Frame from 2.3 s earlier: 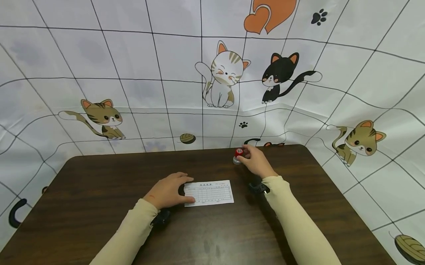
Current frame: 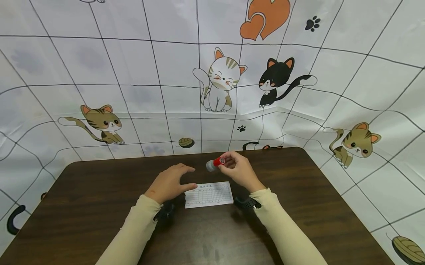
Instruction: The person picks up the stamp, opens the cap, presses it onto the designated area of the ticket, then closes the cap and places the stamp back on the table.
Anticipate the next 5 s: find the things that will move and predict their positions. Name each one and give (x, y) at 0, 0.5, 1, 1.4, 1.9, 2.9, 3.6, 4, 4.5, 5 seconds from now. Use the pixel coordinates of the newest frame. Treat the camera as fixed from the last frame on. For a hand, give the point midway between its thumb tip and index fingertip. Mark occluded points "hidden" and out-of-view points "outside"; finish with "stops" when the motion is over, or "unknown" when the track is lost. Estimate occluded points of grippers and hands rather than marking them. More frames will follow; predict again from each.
red and gray stamp: (217, 163) (212, 170) (209, 171) (208, 171) (209, 170) (209, 171) stops
round gray stamp cap: (209, 166) (204, 173) (199, 174) (198, 173) (198, 171) (198, 173) stops
right hand: (218, 163) (214, 170) (212, 172) (209, 172) (208, 171) (207, 172) stops

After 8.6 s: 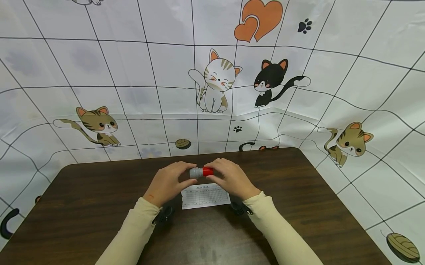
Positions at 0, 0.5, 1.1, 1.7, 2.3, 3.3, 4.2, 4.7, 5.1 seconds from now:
red and gray stamp: (205, 172) (207, 169) (210, 168) (212, 167) (214, 168) (215, 167) (215, 168) (216, 166) (219, 163)
round gray stamp cap: (193, 173) (190, 172) (186, 170) (183, 170) (174, 170) (163, 175) (153, 176) stops
left hand: (194, 174) (192, 171) (188, 170) (185, 169) (175, 170) (164, 175) (152, 178) (160, 169) (187, 190)
right hand: (204, 172) (207, 170) (210, 168) (212, 168) (213, 168) (214, 169) (215, 169) (216, 167) (219, 165)

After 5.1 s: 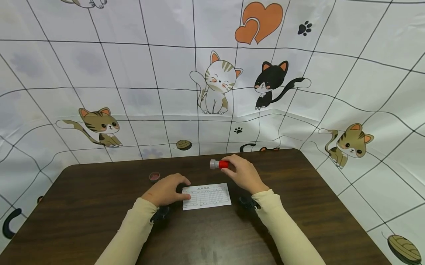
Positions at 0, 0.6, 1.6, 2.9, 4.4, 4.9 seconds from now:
white paper ticket: (206, 197) (205, 192) (203, 184) stops

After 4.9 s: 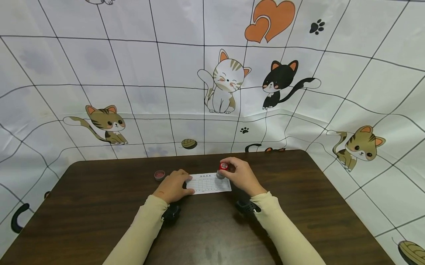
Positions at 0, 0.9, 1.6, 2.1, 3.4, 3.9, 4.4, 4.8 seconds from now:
red and gray stamp: (222, 170) (221, 178) stops
right hand: (218, 168) (216, 173) (216, 178) stops

